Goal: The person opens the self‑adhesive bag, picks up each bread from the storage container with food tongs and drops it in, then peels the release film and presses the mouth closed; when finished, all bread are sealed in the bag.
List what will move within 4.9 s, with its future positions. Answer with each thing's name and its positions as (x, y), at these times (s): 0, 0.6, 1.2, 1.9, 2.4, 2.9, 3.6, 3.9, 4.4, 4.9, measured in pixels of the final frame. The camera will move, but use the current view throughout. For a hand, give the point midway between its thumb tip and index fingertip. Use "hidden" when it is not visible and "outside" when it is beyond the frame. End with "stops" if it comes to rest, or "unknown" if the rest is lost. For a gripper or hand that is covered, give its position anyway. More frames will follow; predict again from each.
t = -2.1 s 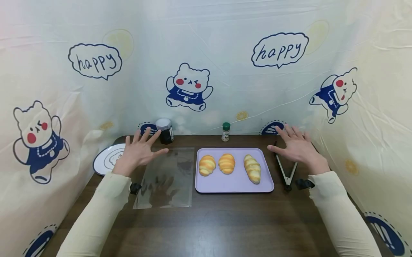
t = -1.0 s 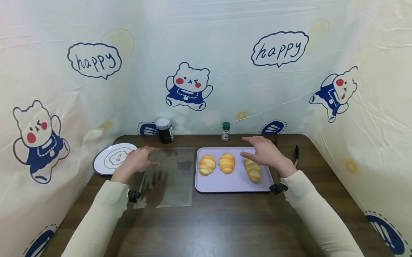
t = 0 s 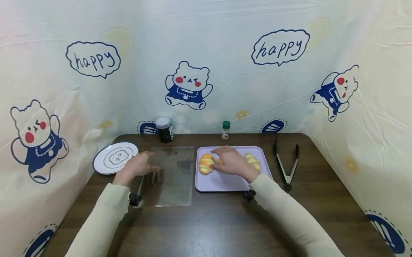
clear plastic self-adhesive bag: (167, 176) (167, 176) (167, 176) (172, 179) (172, 179) (170, 179) (169, 176) (169, 177) (171, 179) (175, 184)
left hand: (151, 162) (152, 165) (152, 168) (151, 172) (149, 169) (147, 161) (154, 157) (161, 158) (167, 161) (181, 161)
right hand: (205, 160) (190, 165) (183, 173) (183, 180) (181, 178) (187, 167) (201, 155) (196, 157) (195, 161) (195, 157)

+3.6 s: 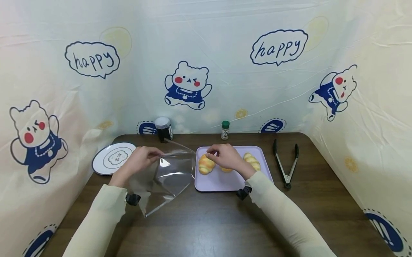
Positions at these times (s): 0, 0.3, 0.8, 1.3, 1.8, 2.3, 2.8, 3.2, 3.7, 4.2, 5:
clear plastic self-adhesive bag: (169, 176) (169, 177) (171, 179) (175, 184) (177, 184) (178, 183) (181, 177) (180, 174) stops
left hand: (154, 157) (160, 158) (166, 161) (181, 161) (192, 163) (192, 162) (185, 160) (181, 159) (179, 158) (180, 159) (184, 161)
right hand: (200, 155) (195, 157) (194, 161) (195, 157) (195, 156) (194, 156) (197, 155) (198, 154) stops

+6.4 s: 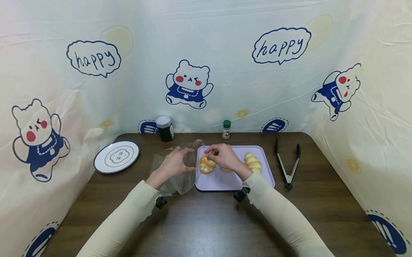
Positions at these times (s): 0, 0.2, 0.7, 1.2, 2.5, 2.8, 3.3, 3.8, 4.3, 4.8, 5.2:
black-tipped metal food tongs: (288, 165) (288, 165) (288, 165) (288, 165) (289, 165) (291, 164) (293, 160) (290, 156) (275, 150) (252, 155) (238, 161)
right hand: (200, 155) (204, 154) (226, 149) (252, 148) (286, 164) (288, 172) (291, 166) (288, 161) (275, 155) (254, 157) (239, 163)

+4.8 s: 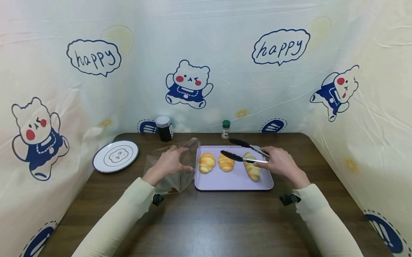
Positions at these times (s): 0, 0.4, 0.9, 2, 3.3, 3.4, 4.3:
black-tipped metal food tongs: (252, 154) (238, 160) (234, 162) (231, 162) (223, 155) (223, 156) (223, 160)
small golden striped bread roll: (207, 163) (207, 163) (207, 163) (206, 163) (194, 154) (195, 156) (198, 162)
right hand: (253, 157) (238, 163) (232, 164) (230, 164) (227, 158) (227, 159) (225, 162)

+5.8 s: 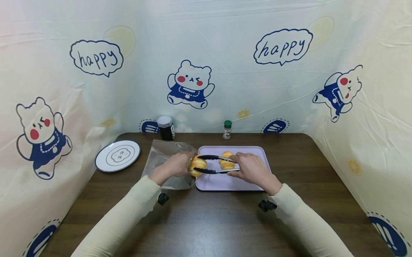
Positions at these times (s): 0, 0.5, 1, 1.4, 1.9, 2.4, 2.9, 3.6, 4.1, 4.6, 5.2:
clear plastic self-adhesive bag: (170, 164) (171, 165) (171, 164) (171, 164) (170, 162) (172, 161) (170, 161) (168, 160) (171, 157) (167, 157) (171, 164)

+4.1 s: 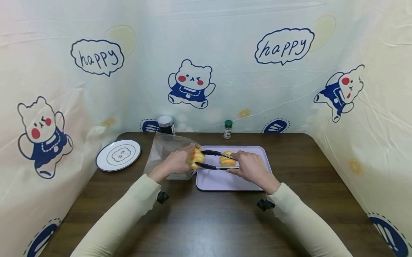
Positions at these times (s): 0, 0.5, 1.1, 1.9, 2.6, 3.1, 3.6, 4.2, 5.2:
black-tipped metal food tongs: (223, 161) (221, 161) (221, 164) (221, 166) (219, 164) (219, 162) (217, 162) (217, 165) (214, 164)
right hand: (224, 165) (220, 165) (220, 167) (220, 167) (219, 166) (218, 165) (216, 167) (214, 167) (211, 166)

